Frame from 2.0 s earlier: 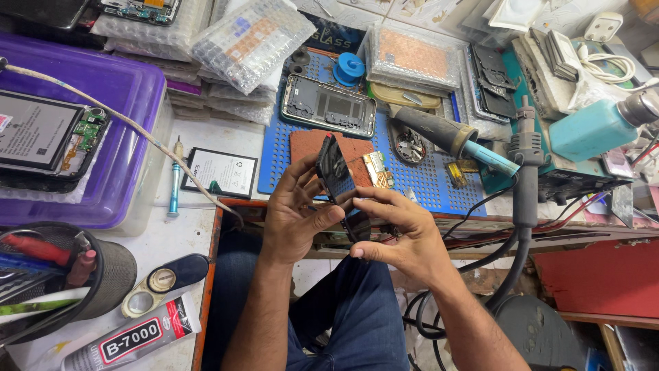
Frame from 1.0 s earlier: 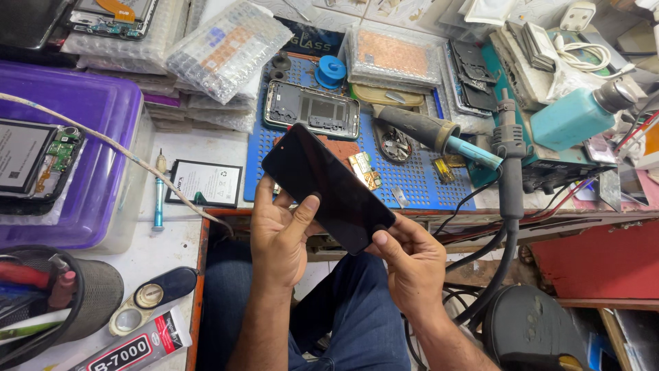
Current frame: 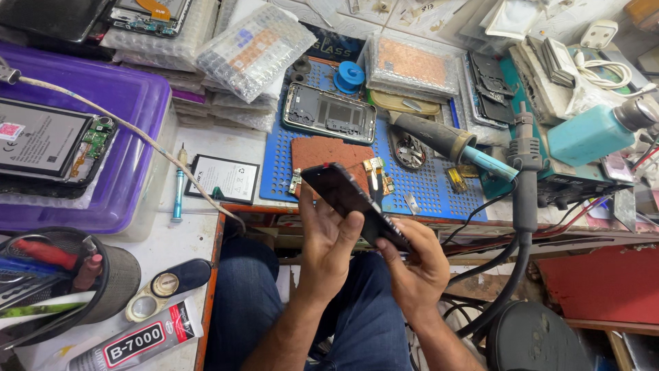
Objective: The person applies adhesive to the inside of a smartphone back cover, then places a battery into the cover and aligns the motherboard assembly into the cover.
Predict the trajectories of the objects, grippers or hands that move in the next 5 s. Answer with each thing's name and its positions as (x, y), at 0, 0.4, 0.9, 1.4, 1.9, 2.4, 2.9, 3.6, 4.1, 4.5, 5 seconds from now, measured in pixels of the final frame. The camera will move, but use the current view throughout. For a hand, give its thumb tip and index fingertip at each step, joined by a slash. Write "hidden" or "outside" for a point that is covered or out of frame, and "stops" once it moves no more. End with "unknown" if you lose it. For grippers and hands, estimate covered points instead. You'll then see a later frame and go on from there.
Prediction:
smartphone display and frame assembly: (355, 206) (335, 227) (362, 215) (356, 235) (357, 238) (347, 240) (348, 235) (331, 239) (283, 222) (270, 219) (302, 222)
green motherboard with metal shields: (379, 175) (379, 175) (379, 175) (379, 175) (379, 175) (379, 175) (379, 175) (379, 175) (379, 175) (389, 176) (455, 147)
left hand: (353, 216)/(324, 171) (288, 217)/(315, 173) (330, 212)/(330, 182) (337, 211)/(330, 195) (341, 210)/(333, 198) (295, 219)/(346, 180) (304, 208)/(369, 184) (308, 208)/(336, 192) (257, 198)/(279, 176) (250, 200)/(264, 174) (283, 199)/(300, 179)
right hand: (381, 243)/(398, 224) (360, 263)/(370, 254) (384, 254)/(399, 233) (374, 268)/(389, 253) (375, 272)/(389, 257) (363, 294)/(375, 277) (389, 276)/(382, 253) (367, 272)/(362, 246) (376, 198)/(405, 169) (382, 192)/(398, 176) (449, 163)/(465, 142)

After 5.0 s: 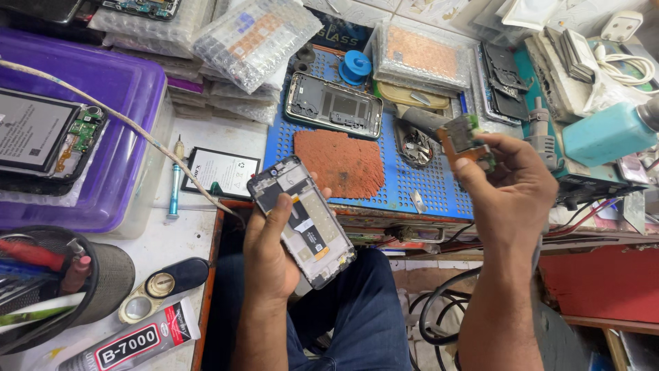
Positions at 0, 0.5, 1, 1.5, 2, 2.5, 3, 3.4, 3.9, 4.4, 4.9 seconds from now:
smartphone display and frame assembly: (302, 222) (340, 229) (343, 232) (348, 235) (347, 236) (348, 236) (349, 235) (348, 236) (350, 237) (353, 237) (355, 239)
green motherboard with metal shields: (465, 145) (334, 185) (337, 189) (341, 183) (341, 194) (343, 195) (345, 194) (343, 195) (344, 198) (348, 200) (351, 203)
left hand: (282, 199)/(300, 176) (292, 195)/(340, 182) (292, 190)/(340, 180) (301, 191)/(356, 187) (305, 190)/(356, 187) (307, 190)/(358, 190) (309, 190)/(360, 189) (310, 190)/(360, 191) (334, 198)/(358, 191) (339, 200)/(362, 193) (343, 206)/(367, 202)
right hand: (458, 162)/(475, 140) (330, 190)/(346, 164) (352, 184)/(360, 163) (367, 175)/(363, 166) (366, 184)/(361, 177) (368, 185)/(365, 178) (368, 183)/(366, 175) (366, 185)/(365, 178) (366, 189)/(367, 180) (367, 192)/(369, 176) (372, 191)/(368, 180)

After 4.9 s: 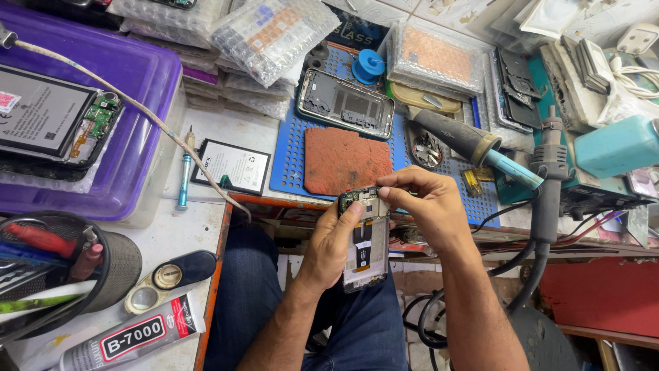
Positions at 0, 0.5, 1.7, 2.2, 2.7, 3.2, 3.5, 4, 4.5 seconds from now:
green motherboard with metal shields: (364, 203) (361, 202) (356, 204) (357, 204) (373, 204) (377, 209) (376, 211) stops
left hand: (355, 205)/(378, 203) (349, 203)/(372, 199) (320, 193)/(371, 186) (325, 192)/(375, 197) (342, 213)/(358, 193) (353, 218)/(360, 201) (351, 220)/(359, 209) (353, 219)/(362, 209) (357, 214)/(363, 208)
right hand: (384, 191)/(380, 181) (384, 192)/(380, 178) (379, 226)/(372, 187) (377, 225)/(376, 189) (394, 207)/(393, 186) (397, 210)/(397, 189) stops

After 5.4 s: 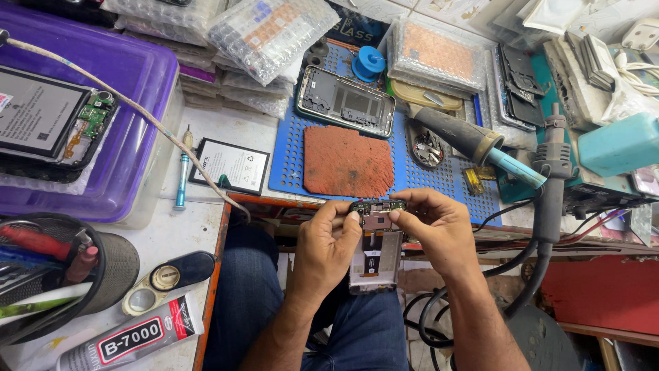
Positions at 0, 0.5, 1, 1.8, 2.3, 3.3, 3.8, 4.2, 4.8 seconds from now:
smartphone display and frame assembly: (375, 246) (362, 251) (362, 251) (363, 254) (356, 254) (343, 234) stops
green motherboard with metal shields: (376, 216) (363, 208) (367, 215) (367, 218) (358, 211) (336, 197) (333, 196) (337, 197) (339, 197)
small thin metal shield plate: hidden hidden hidden hidden hidden (426, 204) (385, 187) (364, 187) (362, 186)
left hand: (357, 216)/(361, 213) (332, 192)/(370, 178) (352, 210)/(371, 181) (359, 217)/(378, 195) (328, 203)/(365, 183) (299, 196)/(340, 170) (291, 194)/(338, 168) (297, 198)/(341, 171) (304, 202)/(342, 173)
right hand: (394, 215)/(395, 200) (383, 216)/(385, 187) (389, 214)/(385, 195) (386, 220)/(386, 194) (376, 234)/(383, 182) (420, 219)/(425, 198) (395, 196)/(400, 185) (370, 200)/(377, 185) (366, 199)/(371, 184)

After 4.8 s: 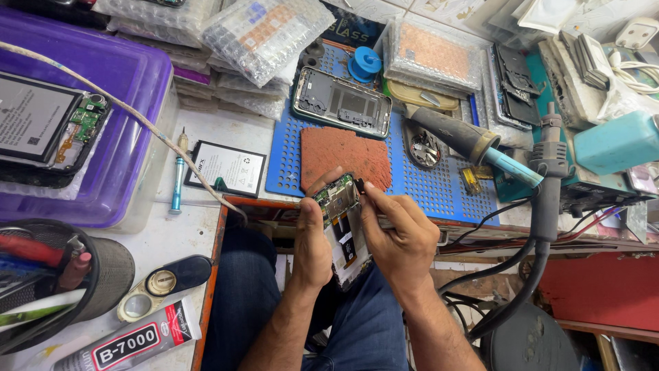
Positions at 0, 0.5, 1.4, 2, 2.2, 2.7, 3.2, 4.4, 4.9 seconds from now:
smartphone display and frame assembly: (343, 231) (343, 231) (342, 237) (344, 241) (342, 240) (344, 242) (346, 244) (353, 249) (352, 251)
small thin metal shield plate: (359, 185) (359, 182) (372, 180) (423, 176) stops
left hand: (302, 202)/(339, 173) (308, 199)/(341, 172) (299, 186)/(344, 173) (301, 185)/(347, 173) (300, 185)/(349, 172) (298, 186)/(350, 172) (303, 186)/(354, 175) (333, 210)/(361, 182) (343, 208)/(362, 181)
right hand: (363, 199)/(368, 183) (366, 196)/(367, 178) (389, 184)/(384, 173) (358, 224)/(351, 186) (362, 222)/(350, 192) (364, 223)/(350, 200) (367, 222)/(345, 204) (369, 227)/(350, 209) (375, 228)/(353, 211)

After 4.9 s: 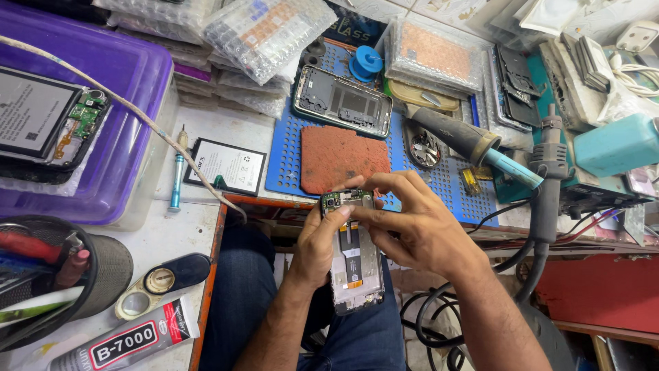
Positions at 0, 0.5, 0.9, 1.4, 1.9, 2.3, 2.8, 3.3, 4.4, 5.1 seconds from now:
smartphone display and frame assembly: (352, 253) (354, 249) (357, 249) (385, 201) (342, 169) (347, 169) (350, 167) (346, 163) (340, 167) (340, 166)
green motherboard with metal shields: (346, 205) (352, 208) (358, 207) (358, 163) (307, 156) (315, 155) (316, 155) (313, 152) (306, 156) (306, 155)
small charging circuit board: hidden hidden hidden hidden (402, 146) (396, 160) (387, 173) (383, 175) stops
left hand: (343, 208)/(362, 181) (347, 210)/(364, 190) (358, 208)/(367, 193) (361, 168)/(345, 137) (312, 157)/(292, 127) (318, 156)/(303, 130) (316, 159)/(311, 130) (342, 167)/(345, 155) (389, 192)/(379, 166) (389, 197)/(378, 166)
right hand: (375, 229)/(353, 212) (383, 207)/(373, 194) (383, 224)/(377, 199) (396, 170)/(388, 146) (404, 146)/(401, 124) (403, 162)/(401, 147) (395, 164)/(395, 158) (391, 170)/(389, 161) (388, 168)/(386, 166) (388, 177)/(388, 170)

